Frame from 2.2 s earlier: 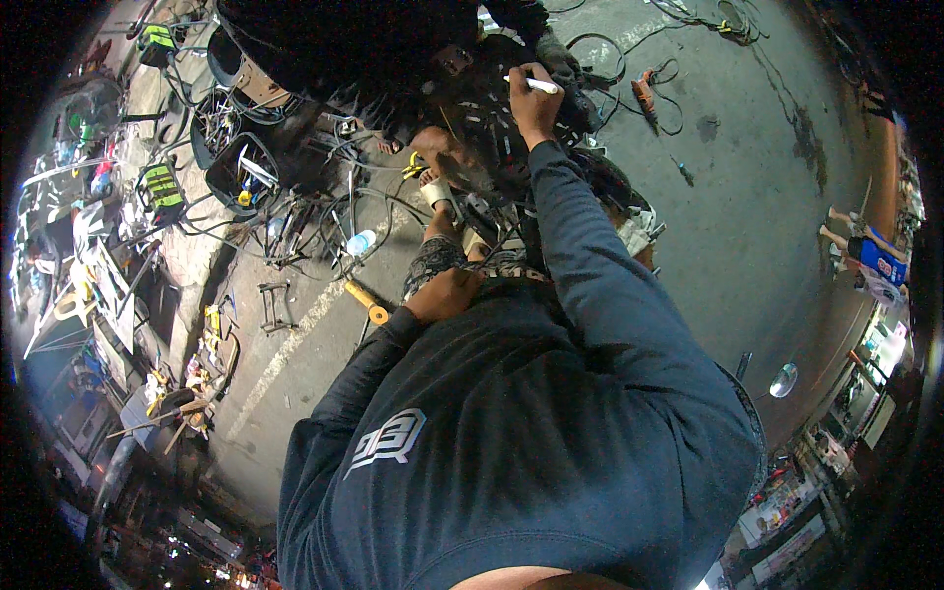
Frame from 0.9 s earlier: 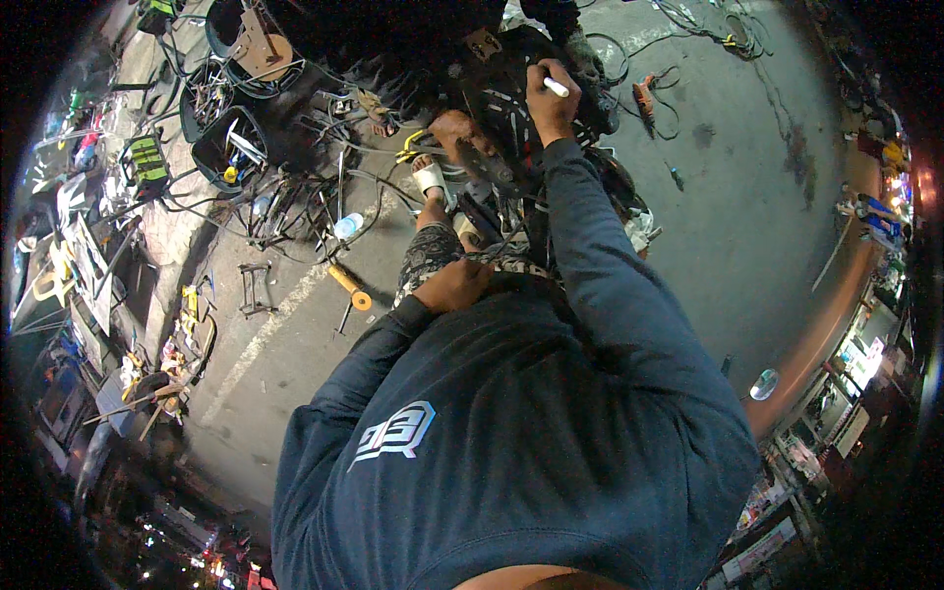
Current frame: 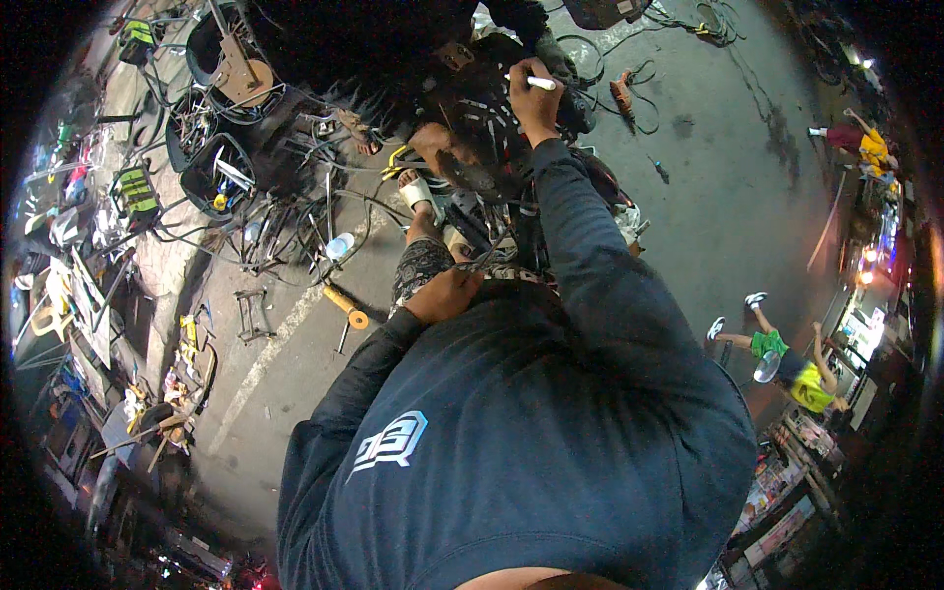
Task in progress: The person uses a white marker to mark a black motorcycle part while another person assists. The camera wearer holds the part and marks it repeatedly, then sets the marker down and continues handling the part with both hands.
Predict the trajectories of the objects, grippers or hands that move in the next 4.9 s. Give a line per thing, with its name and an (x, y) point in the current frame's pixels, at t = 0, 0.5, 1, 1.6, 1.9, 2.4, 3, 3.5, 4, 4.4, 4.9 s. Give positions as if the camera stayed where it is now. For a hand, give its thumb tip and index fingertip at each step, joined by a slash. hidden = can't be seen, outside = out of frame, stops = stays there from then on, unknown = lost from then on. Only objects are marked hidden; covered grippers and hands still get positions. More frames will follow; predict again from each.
white marker: (535, 81) (496, 85) (592, 101) (603, 146) (589, 112) (582, 114) (581, 114) (579, 113) (644, 180) (607, 244) (619, 253)
left hand: (480, 278)/(471, 290) (479, 282)/(473, 290) (474, 279)/(468, 286) (476, 285)/(470, 285) (471, 280)/(467, 271) (474, 279)/(468, 280) (473, 279)/(472, 275) (472, 279)/(469, 278) (461, 279)/(463, 271) (461, 272)/(464, 261) (467, 270)/(466, 265)
right hand: (513, 65)/(518, 68) (489, 71)/(495, 66) (576, 85)/(576, 85) (600, 126)/(592, 126) (577, 97)/(573, 100) (569, 99)/(568, 103) (566, 100)/(567, 104) (562, 102)/(563, 103) (650, 165)/(642, 169) (610, 233)/(600, 230) (625, 242)/(616, 239)

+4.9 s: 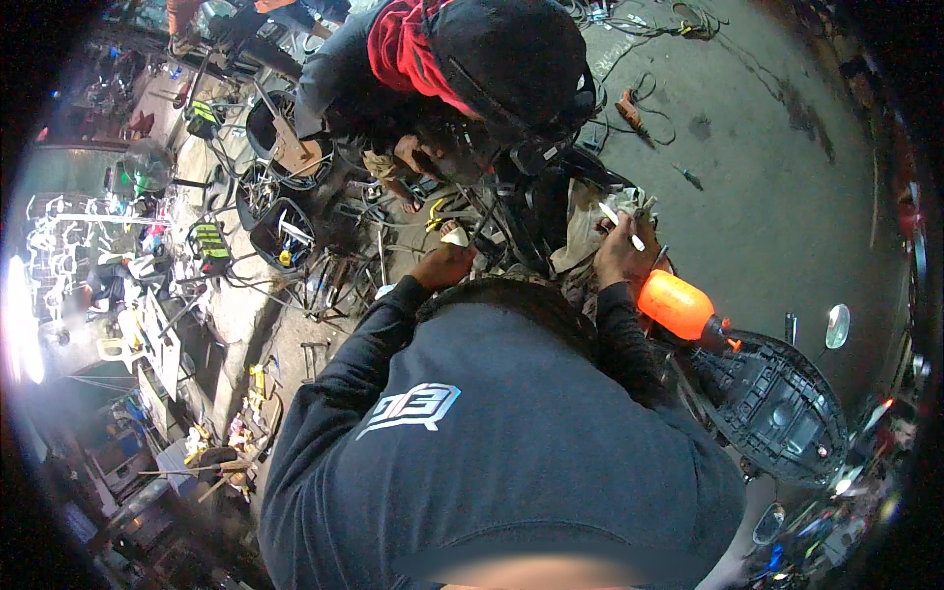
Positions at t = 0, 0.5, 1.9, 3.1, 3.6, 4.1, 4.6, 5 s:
white marker: (621, 227) (619, 228) (613, 240) (514, 204) (488, 226) (486, 227) (510, 204) (565, 300)
thin metal rod: hidden hidden hidden hidden (464, 199) (418, 224) (385, 244) (365, 256)
left hand: (469, 263)/(470, 260) (468, 257)/(466, 255) (455, 251)/(458, 249) (466, 248)/(475, 245) (472, 251)/(476, 242) (467, 251)/(467, 244) (465, 224)/(460, 214) (357, 231)/(361, 230)
right hand: (623, 213)/(614, 214) (624, 214)/(614, 213) (614, 227)/(605, 224) (498, 205)/(497, 189) (476, 238)/(464, 224) (479, 237)/(468, 228) (496, 204)/(495, 189) (553, 276)/(550, 268)

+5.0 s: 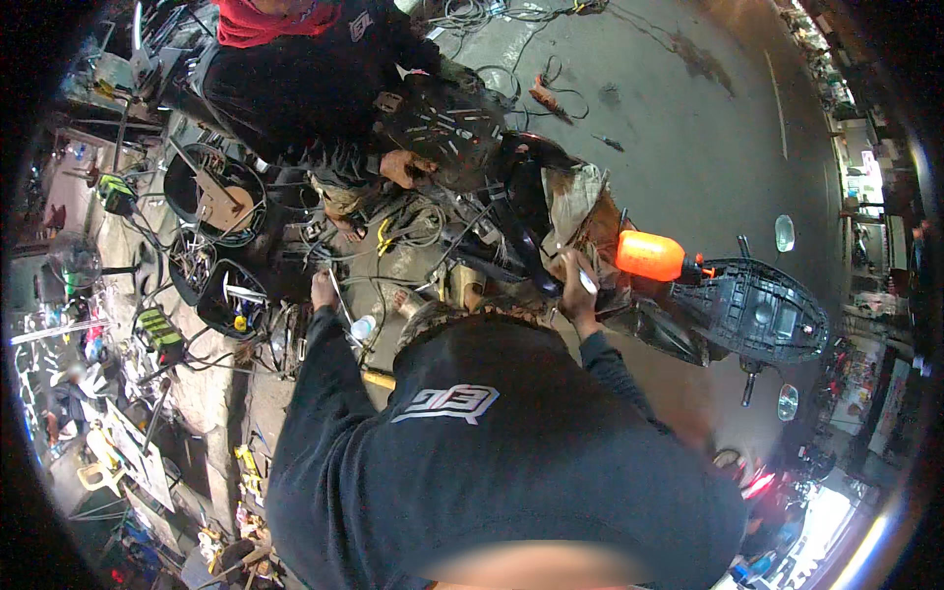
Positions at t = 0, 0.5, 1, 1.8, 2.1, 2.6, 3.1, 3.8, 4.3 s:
white marker: (583, 276) (573, 274) (622, 286) (469, 301) (373, 315) (377, 330) (376, 336) hidden hidden
thin metal rod: (339, 295) (495, 243) (485, 242) (473, 241) (347, 300) (339, 308) (352, 306) (366, 313) (375, 317)
left hand: (325, 271)/(326, 270) (486, 245)/(505, 235) (563, 260)/(568, 260) (436, 291)/(446, 296) (350, 312)/(359, 331) (356, 331)/(368, 335) (357, 338)/(365, 348) (399, 382)/(391, 377) (384, 357)/(378, 344)
right hand: (568, 257)/(559, 251) (561, 270)/(547, 262) (611, 287)/(593, 282) (484, 303)/(474, 288) (473, 211)/(475, 186) (497, 202)/(502, 185) (501, 246)/(495, 229) (363, 343)/(358, 326) (433, 208)/(434, 214)

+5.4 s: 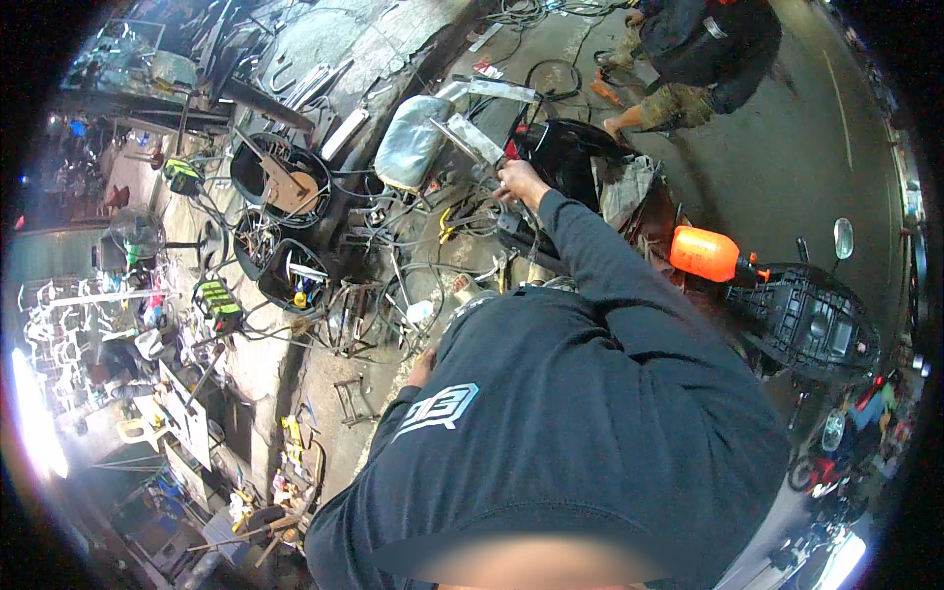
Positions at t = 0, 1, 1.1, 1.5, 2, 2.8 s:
thin metal rod: (404, 317) (398, 281) (399, 282) (405, 290) (399, 281) hidden
left hand: (441, 358)/(439, 345) (429, 316)/(423, 317) (423, 321)/(419, 323) (421, 333)/(419, 332) (424, 330)/(421, 324) (484, 195)/(480, 177)
right hand: (495, 172)/(490, 172) (500, 171)/(500, 178) (496, 174)/(500, 181) (507, 165)/(500, 173) (503, 168)/(500, 179) (515, 173)/(514, 185)

